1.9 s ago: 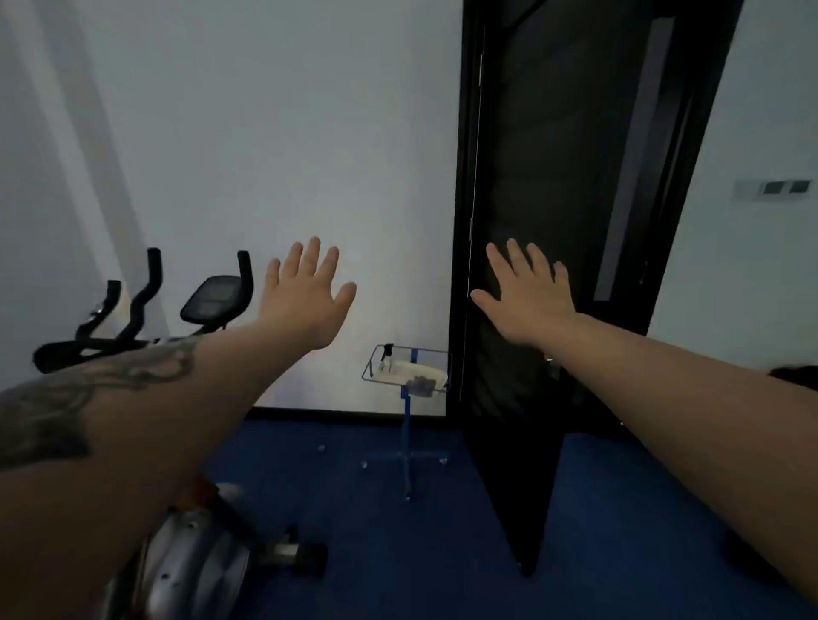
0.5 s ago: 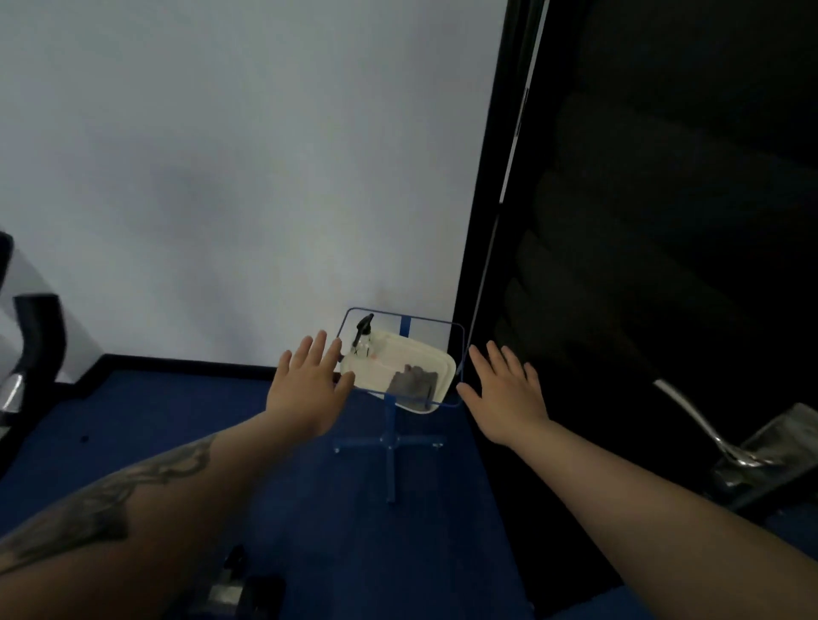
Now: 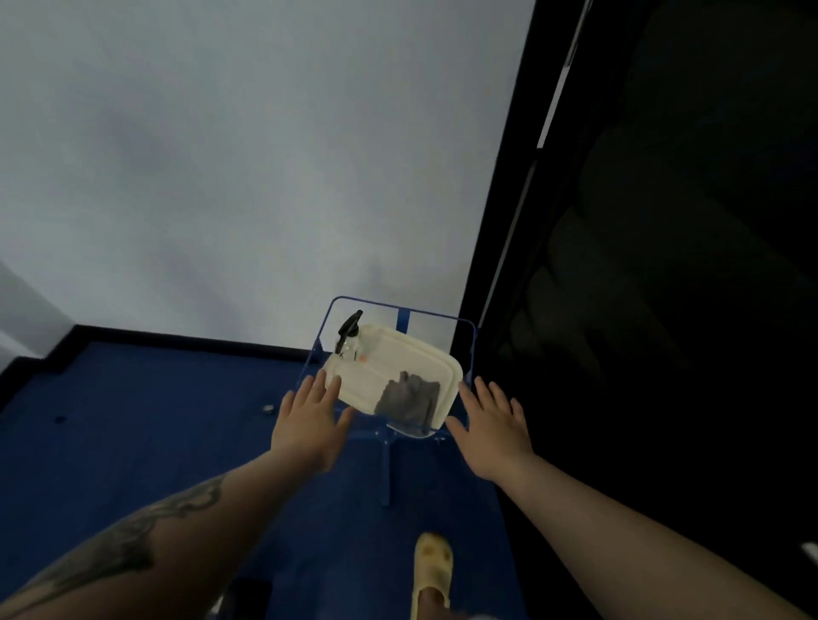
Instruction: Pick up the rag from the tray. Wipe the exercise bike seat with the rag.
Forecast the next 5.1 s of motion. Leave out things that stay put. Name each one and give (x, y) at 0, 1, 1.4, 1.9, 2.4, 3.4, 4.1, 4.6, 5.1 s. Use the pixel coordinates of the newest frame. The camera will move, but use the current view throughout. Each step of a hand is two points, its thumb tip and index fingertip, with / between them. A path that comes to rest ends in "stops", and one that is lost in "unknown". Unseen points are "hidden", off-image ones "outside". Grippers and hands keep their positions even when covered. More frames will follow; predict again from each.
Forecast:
gray rag: (408, 401) (408, 401) (403, 408) (390, 383) (319, 315) outside hidden hidden hidden
left hand: (352, 402)/(334, 366) (379, 393)/(372, 375) (379, 392)/(372, 374) (360, 371)/(356, 352) (275, 327)/(262, 303) unknown
right hand: (449, 411)/(462, 374) (403, 399)/(401, 373) (405, 410)/(401, 399) (406, 391)/(397, 380) (334, 328)/(325, 307) outside unknown

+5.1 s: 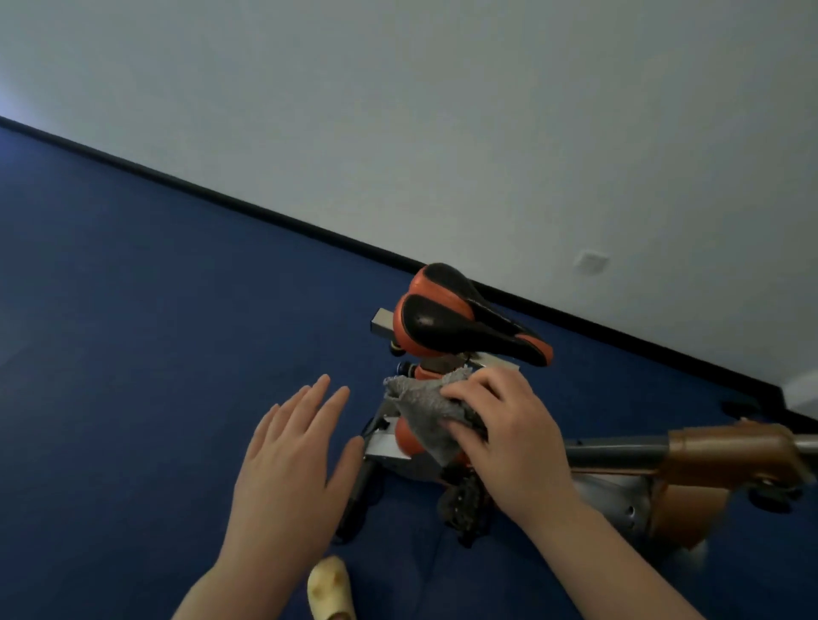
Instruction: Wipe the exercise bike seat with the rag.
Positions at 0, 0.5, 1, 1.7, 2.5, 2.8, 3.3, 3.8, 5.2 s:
gray rag: (433, 408) (438, 346) (459, 331) (441, 308) (435, 294) (446, 305) (465, 312) (496, 332) (500, 327)
left hand: (362, 436)/(346, 377) (378, 340)/(381, 301) (414, 314)/(409, 284) (412, 321)/(408, 295) (410, 323)/(405, 290) (412, 323)/(406, 296) (426, 318)/(416, 288) (457, 324)/(446, 295) (452, 309)/(430, 281)
right hand: (450, 425)/(449, 397) (452, 363)/(456, 336) (476, 343)/(472, 319) (431, 331)/(435, 305) (419, 317)/(413, 292) (435, 331)/(434, 303) (449, 341)/(448, 307) (504, 336)/(510, 314) (513, 313)/(503, 308)

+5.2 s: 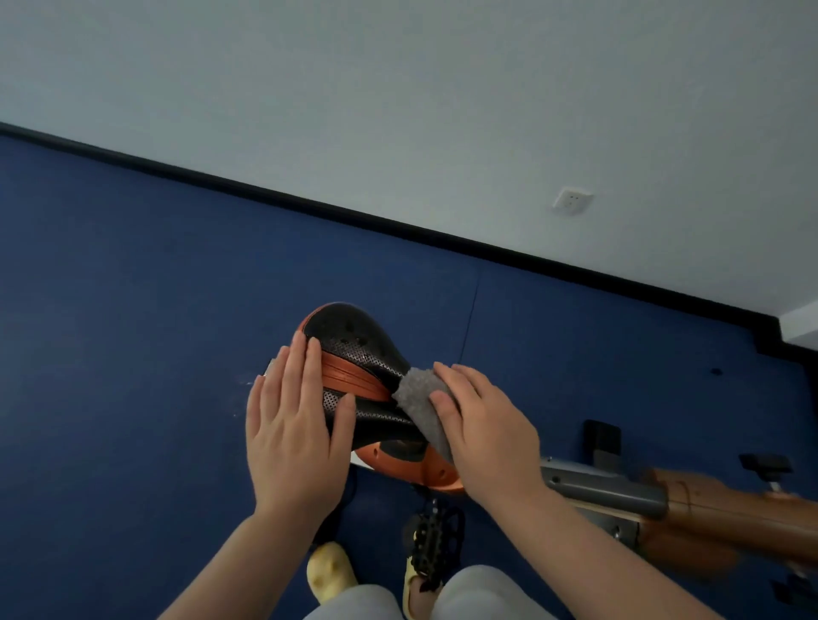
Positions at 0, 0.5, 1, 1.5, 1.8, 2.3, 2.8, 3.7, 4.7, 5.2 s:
gray rag: (426, 404) (430, 405) (412, 392) (372, 365) (379, 375) (384, 357) (344, 320) (320, 327) (346, 333) (392, 372)
left hand: (344, 395)/(312, 343) (343, 395)/(312, 346) (342, 394)/(327, 347) (339, 397)/(304, 344) (329, 390)/(293, 344) (329, 391)/(291, 349) (328, 391)/(290, 348) (326, 393)/(282, 353) (316, 402)/(284, 353) (315, 406)/(285, 357)
right hand: (439, 390)/(433, 361) (457, 388)/(447, 379) (432, 374)/(427, 361) (381, 365)/(373, 318) (387, 393)/(388, 328) (389, 343)/(382, 320) (343, 318)/(345, 283) (321, 347)/(311, 295) (341, 346)/(349, 289) (402, 394)/(390, 337)

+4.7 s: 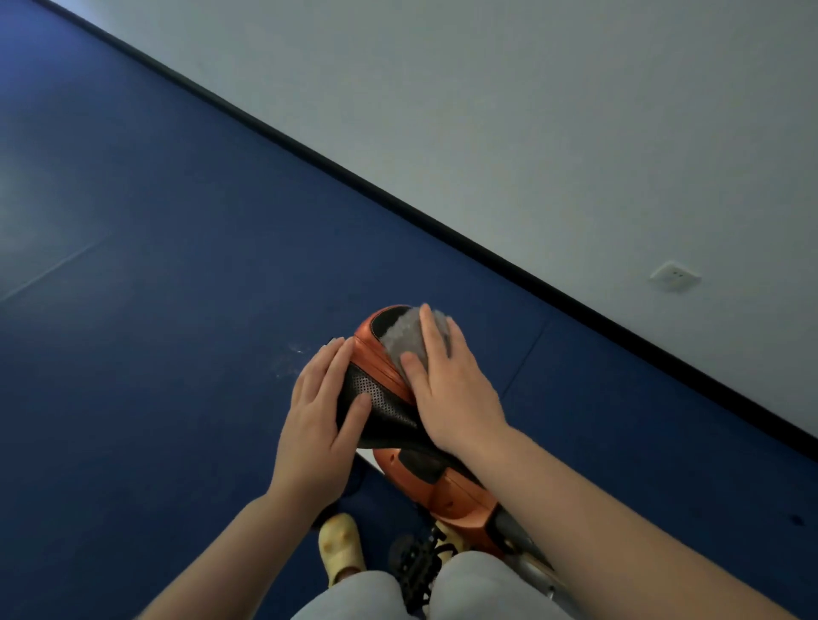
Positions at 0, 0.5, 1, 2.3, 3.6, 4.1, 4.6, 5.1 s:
gray rag: (410, 339) (442, 391) (442, 410) (462, 433) (417, 321) (394, 303) (421, 329) (457, 391)
left hand: (366, 394)/(352, 339) (363, 396)/(351, 342) (336, 399)/(346, 348) (361, 422)/(330, 354) (385, 354)/(384, 316) (375, 355)/(377, 319) (388, 362)/(393, 319) (409, 372)/(438, 341)
right hand: (403, 350)/(426, 299) (445, 415)/(451, 357) (404, 427)/(429, 379) (459, 461)/(479, 410) (429, 317)/(415, 302) (402, 298)/(385, 303) (428, 328)/(430, 319) (442, 379)/(456, 363)

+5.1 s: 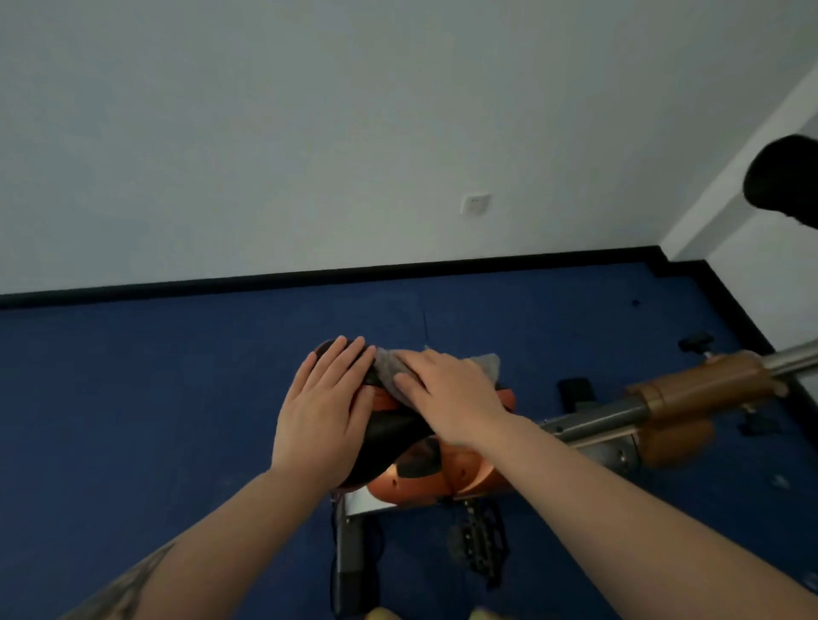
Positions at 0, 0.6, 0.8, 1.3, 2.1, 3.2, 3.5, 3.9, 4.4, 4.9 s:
gray rag: (412, 369) (474, 360) (482, 363) (471, 394) (386, 432) (414, 429) (403, 437) (398, 449) (400, 478) (321, 451)
left hand: (369, 382)/(371, 345) (364, 379)/(372, 343) (366, 378)/(373, 341) (363, 363)/(375, 348) (380, 358)/(397, 349) (363, 393)/(407, 403) (366, 387)/(402, 404) (364, 385)/(400, 405) (362, 390)/(394, 409) (367, 402)/(391, 443)
right hand: (396, 368)/(395, 352) (485, 360)/(484, 350) (492, 366)/(507, 350) (454, 381)/(511, 402) (361, 425)/(425, 425) (401, 418)/(426, 410) (392, 427)/(410, 416) (384, 438)/(415, 441) (391, 463)/(409, 474) (309, 440)/(308, 501)

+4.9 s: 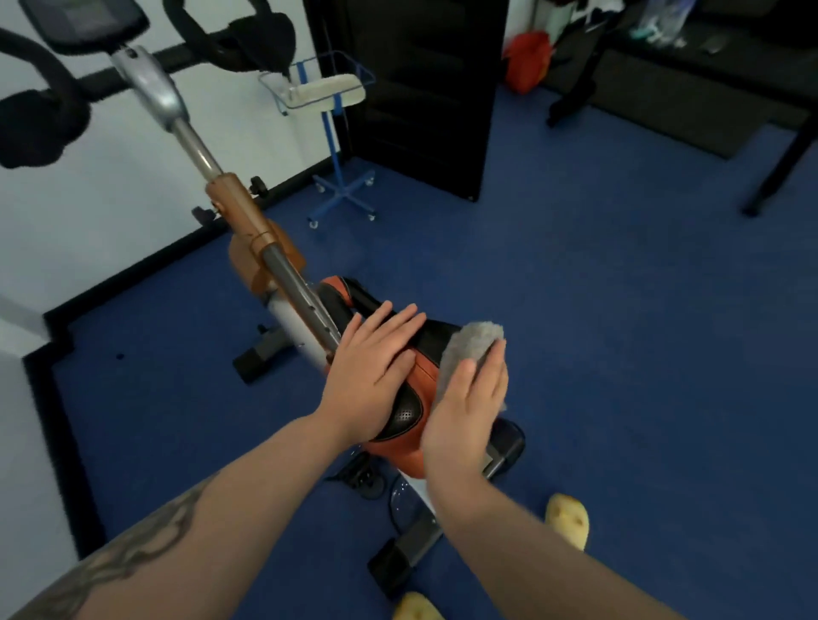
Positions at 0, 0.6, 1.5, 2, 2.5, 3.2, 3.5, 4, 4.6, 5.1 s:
gray rag: (469, 353) (454, 372) (469, 357) (460, 372) (461, 346) (446, 329) (417, 318) (409, 319) (399, 321) (368, 316)
left hand: (410, 344)/(424, 308) (403, 344)/(421, 311) (403, 347)/(421, 310) (402, 349)/(422, 312) (403, 348)/(419, 312) (376, 364)/(348, 342) (374, 368)/(354, 343) (374, 369)/(351, 345) (374, 368)/(352, 346) (384, 367)/(351, 365)
right hand: (471, 359)/(502, 335) (430, 381)/(494, 362) (451, 364)/(502, 341) (430, 379)/(493, 368) (451, 351)/(474, 327) (448, 331)/(436, 320) (416, 313)/(414, 331) (406, 316)/(405, 334) (398, 319)/(382, 321) (365, 313)/(356, 305)

